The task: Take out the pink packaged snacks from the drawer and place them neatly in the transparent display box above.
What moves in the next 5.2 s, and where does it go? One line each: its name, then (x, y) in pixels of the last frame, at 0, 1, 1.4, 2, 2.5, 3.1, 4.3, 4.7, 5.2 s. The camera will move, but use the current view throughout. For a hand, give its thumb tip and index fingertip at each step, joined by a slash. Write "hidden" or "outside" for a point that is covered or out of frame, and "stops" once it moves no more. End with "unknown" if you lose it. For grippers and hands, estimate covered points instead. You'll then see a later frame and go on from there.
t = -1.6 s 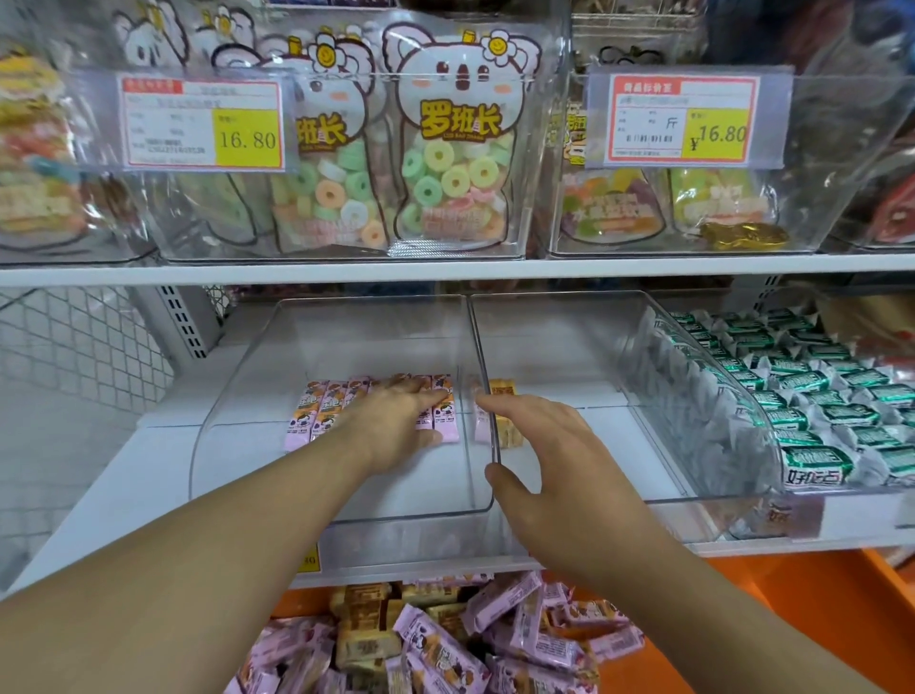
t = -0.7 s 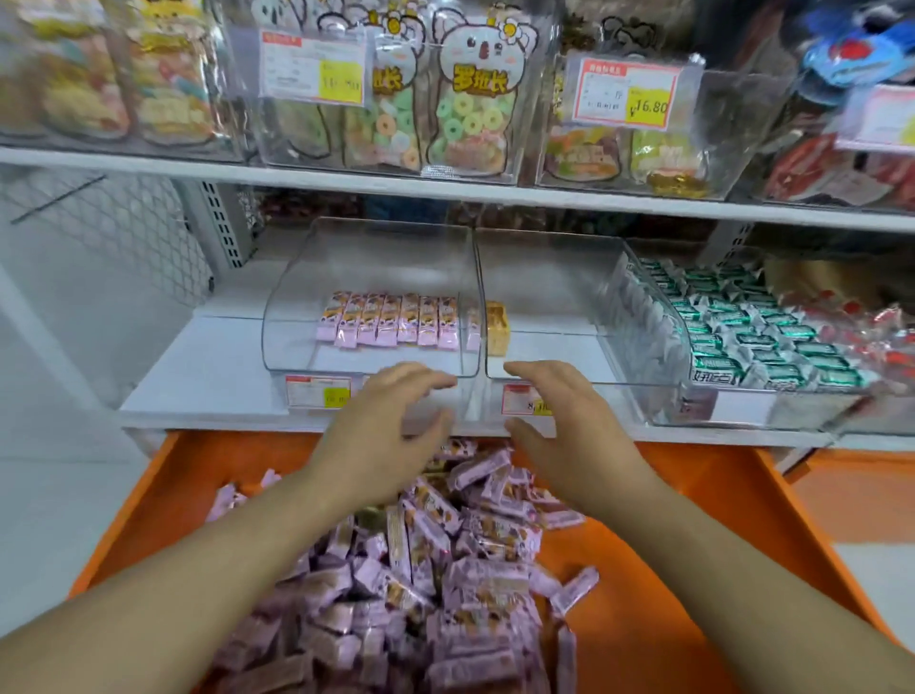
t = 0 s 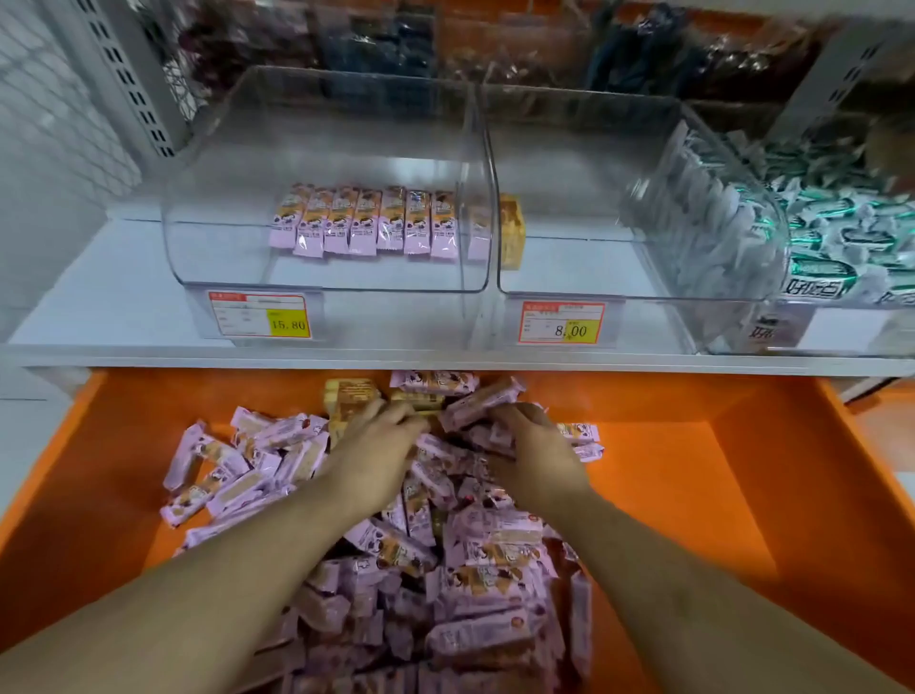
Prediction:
pink snack bar: hidden (486, 372) (394, 276) (347, 269) (335, 283) (262, 258) (256, 270) (263, 265) (263, 265)
pink snack bar: hidden (524, 438) (531, 298) (419, 272) (398, 306) (300, 264) (291, 272) (297, 267) (297, 267)
left hand: (404, 457)/(427, 419) (469, 434)/(459, 410) (413, 330)/(391, 313) (423, 371)/(418, 327) (382, 388)/(370, 313) (198, 263)/(110, 101) (204, 276)/(120, 112) (174, 291)/(119, 136) (353, 514)/(377, 456)
right hand: (497, 461)/(488, 413) (555, 349)/(552, 342) (605, 283)/(575, 231) (447, 380)/(452, 308) (348, 241)/(369, 199) (274, 216)/(284, 206) (257, 277)/(264, 238) (268, 235)/(280, 190) (455, 512)/(458, 460)

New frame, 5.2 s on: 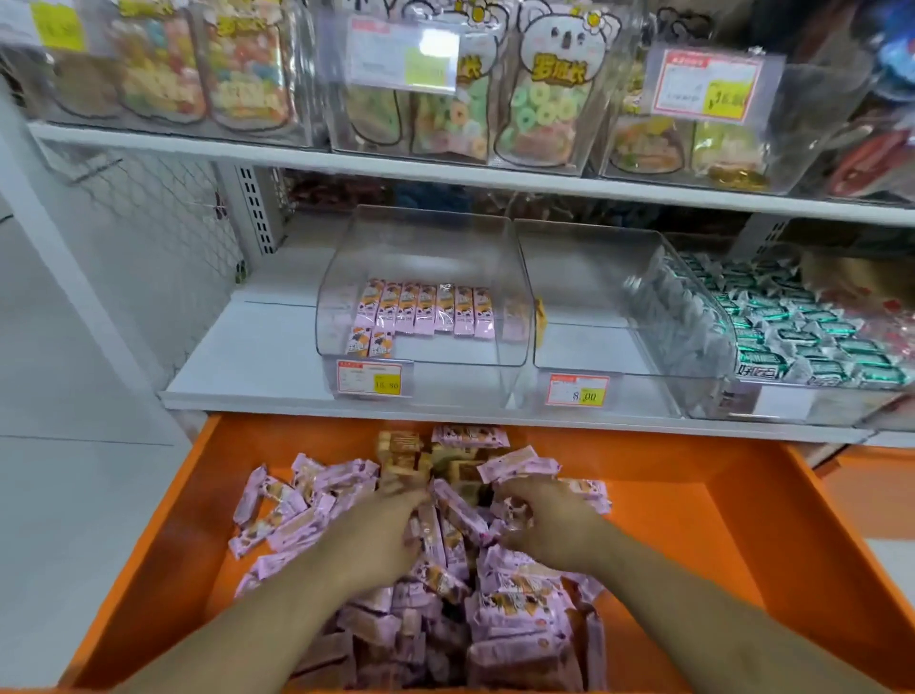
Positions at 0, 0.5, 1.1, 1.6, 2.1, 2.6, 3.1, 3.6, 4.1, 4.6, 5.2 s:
pink snack bar: hidden hidden (445, 488) (463, 463) (466, 439) (479, 452) (415, 419) (444, 431) (457, 376) (412, 324) (400, 345)
pink snack bar: hidden hidden (518, 484) (509, 461) (507, 443) (521, 461) (535, 395) (478, 424) (493, 383) (437, 326) (421, 346)
left hand: (419, 533)/(435, 490) (411, 553)/(429, 530) (441, 471)/(433, 445) (458, 400)/(466, 418) (477, 430)/(484, 419) (481, 443)/(500, 429) (435, 412)/(433, 403) (477, 423)/(462, 411) (468, 401)/(464, 368) (383, 401)/(377, 325) (386, 395)/(379, 323)
right hand: (497, 537)/(496, 497) (529, 567)/(514, 553) (517, 465)/(512, 446) (521, 412)/(493, 406) (511, 415)/(498, 419) (503, 410)/(543, 424) (553, 389)/(550, 384) (487, 438)/(506, 442) (469, 365)/(474, 332) (422, 301)/(421, 279) (399, 354)/(403, 326)

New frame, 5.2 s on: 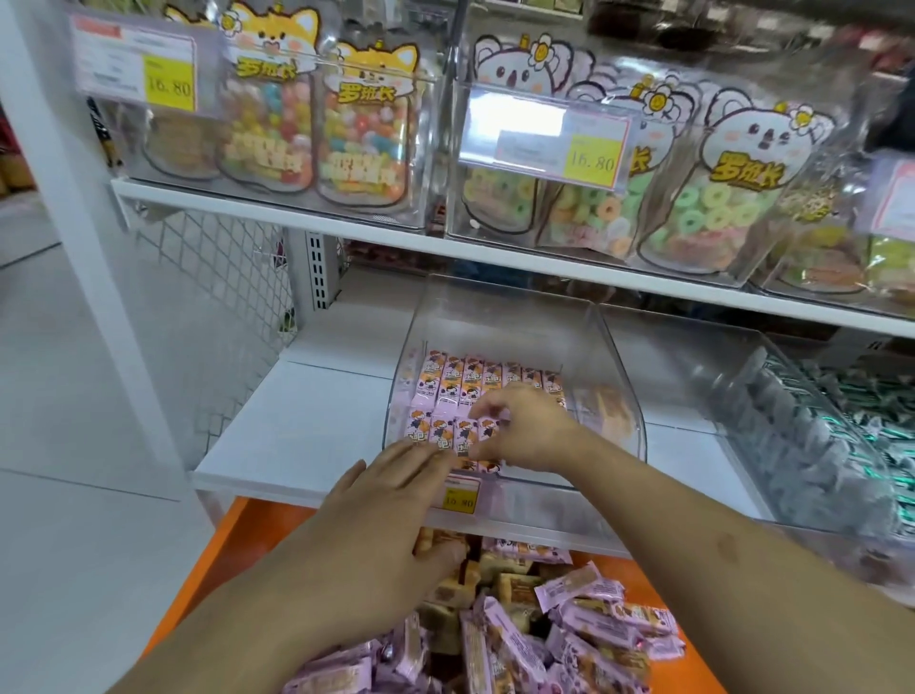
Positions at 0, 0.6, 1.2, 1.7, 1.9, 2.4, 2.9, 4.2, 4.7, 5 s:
pink snack bar: hidden hidden hidden outside outside outside (603, 634) (646, 581) (571, 511) (552, 404)
pink snack bar: hidden hidden hidden (587, 628) (590, 648) (665, 653) (659, 589) (693, 618) (617, 527) (587, 411)
left hand: (471, 531)/(464, 430) (478, 551)/(465, 438) outside/(524, 666) outside outside outside (606, 650)/(588, 582) (673, 656)/(621, 574) (629, 535)/(605, 430) (582, 419)/(591, 354)
right hand: (466, 451)/(469, 415) (487, 461)/(494, 407) (596, 692)/(599, 617) (587, 665)/(595, 635) (604, 680)/(613, 652) outside/(680, 657) (747, 575)/(676, 569) (671, 586)/(654, 540) (608, 465)/(617, 425) (648, 418)/(641, 370)

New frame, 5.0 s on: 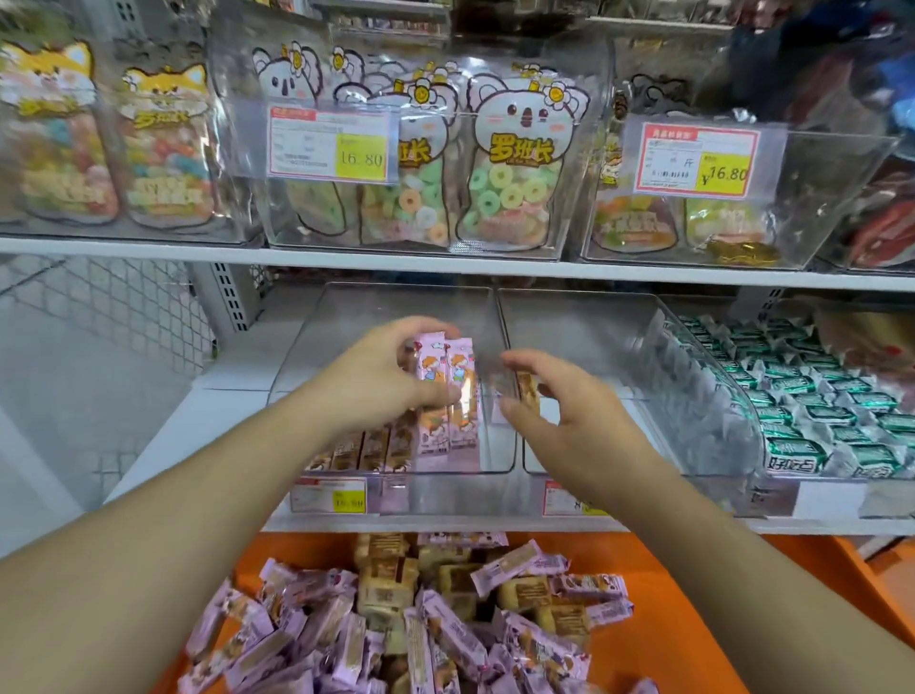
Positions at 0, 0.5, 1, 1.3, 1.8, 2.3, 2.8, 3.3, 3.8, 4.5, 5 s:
pink snack bar: (432, 393) (449, 436) (438, 450) (453, 451) (449, 444) stops
pink snack bar: (462, 396) (474, 440) stops
pink snack bar: hidden hidden hidden hidden hidden hidden hidden (465, 603) (446, 577) (431, 435) (430, 455)
pink snack bar: hidden hidden hidden hidden hidden hidden hidden (551, 651) (559, 657) (544, 463) (551, 474)
left hand: (455, 404)/(460, 340) (478, 445)/(476, 393) (440, 470)/(452, 414) (458, 468)/(462, 414) (473, 448)/(466, 406) (438, 656)/(469, 611) (436, 666)/(468, 618) (472, 647)/(464, 578) (449, 547)/(432, 478) (438, 422)/(429, 400) (461, 466)/(473, 420)
right hand: (506, 395)/(502, 349) (508, 412)/(500, 368) (511, 421)/(500, 370) (513, 423)/(502, 372) (535, 437)/(513, 388) (554, 661)/(535, 625) (532, 671)/(536, 635) (535, 629)/(542, 617) (526, 579)/(545, 499) (518, 443)/(546, 410) (521, 447)/(554, 416)

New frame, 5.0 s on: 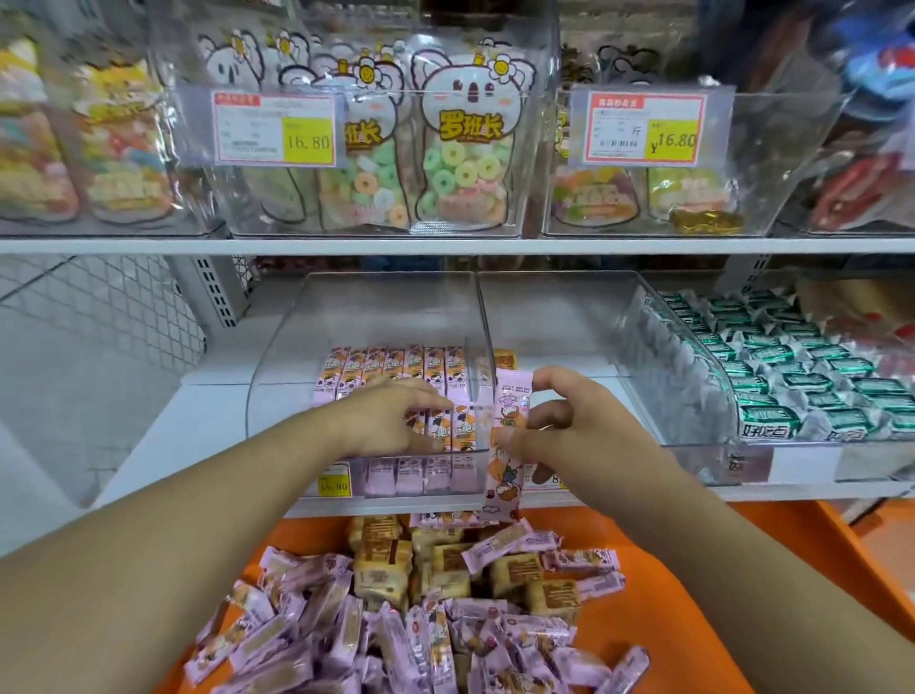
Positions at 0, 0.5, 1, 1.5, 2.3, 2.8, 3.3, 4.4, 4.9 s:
pink snack bar: (506, 444) (508, 444) (436, 445) (376, 446) (317, 368) stops
pink snack bar: hidden hidden hidden hidden hidden hidden hidden (487, 573) (446, 589)
left hand: (444, 447)/(456, 403) (451, 446)/(471, 425) (429, 372)/(437, 372) (366, 471)/(376, 463) (270, 391)/(259, 333) (254, 391)/(243, 330) (235, 467)/(220, 370) (357, 656)/(357, 627) (342, 644)/(357, 622)
right hand: (490, 423)/(521, 391) (492, 426)/(519, 391) (461, 481)/(436, 415) (383, 432)/(424, 347) (300, 393)/(325, 330) (307, 382)/(327, 337) (363, 461)/(360, 404) (505, 591)/(482, 552) (429, 631)/(472, 624)

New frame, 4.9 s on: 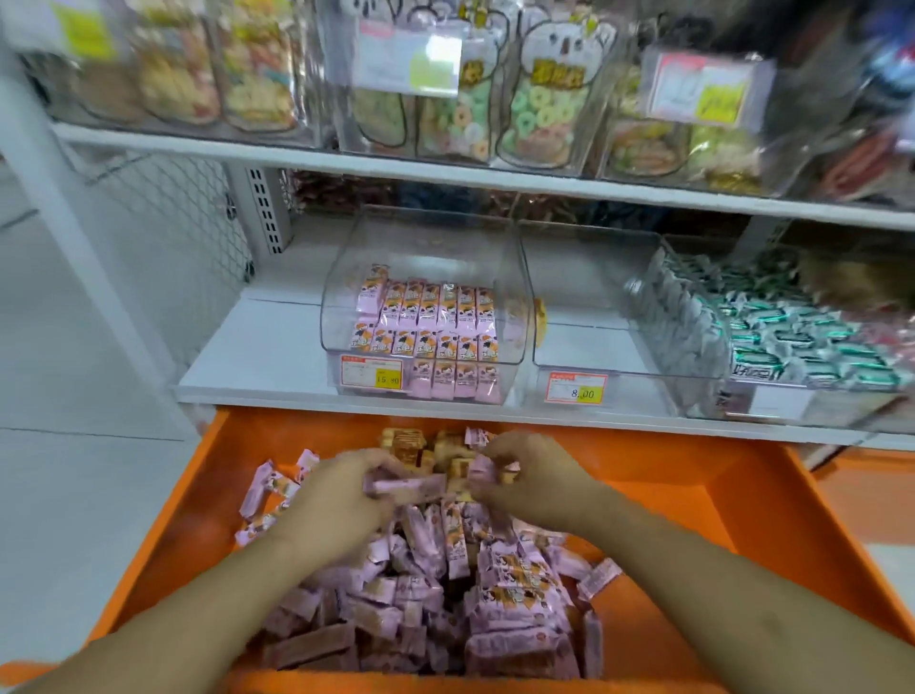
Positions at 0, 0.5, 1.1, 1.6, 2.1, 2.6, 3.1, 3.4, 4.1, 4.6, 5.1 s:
pink snack bar: (407, 489) (475, 416) (471, 385) (474, 388) (467, 410) (482, 366) (465, 396) (497, 381) (408, 304) (401, 301) (405, 289)
pink snack bar: (482, 465) (505, 438) (518, 400) (507, 407) (487, 444) (465, 386) (431, 399) (465, 379) (390, 302) (382, 302) (386, 288)
left hand: (397, 497)/(411, 480) (482, 466)/(475, 413) (483, 422)/(463, 365) (491, 427)/(481, 360) (463, 456)/(481, 386) (466, 400)/(467, 416) (467, 416)/(446, 395) (490, 438)/(477, 409) (343, 307)/(315, 250) (345, 305)/(316, 245) (347, 312)/(317, 253)
right hand: (468, 491)/(500, 493) (504, 419)/(501, 413) (536, 385)/(534, 384) (518, 394)/(518, 384) (509, 398)/(503, 374) (499, 378)/(516, 375) (462, 435)/(490, 424) (467, 391)/(473, 320) (392, 277)/(407, 267) (381, 324)/(384, 278) (393, 301)/(392, 264)

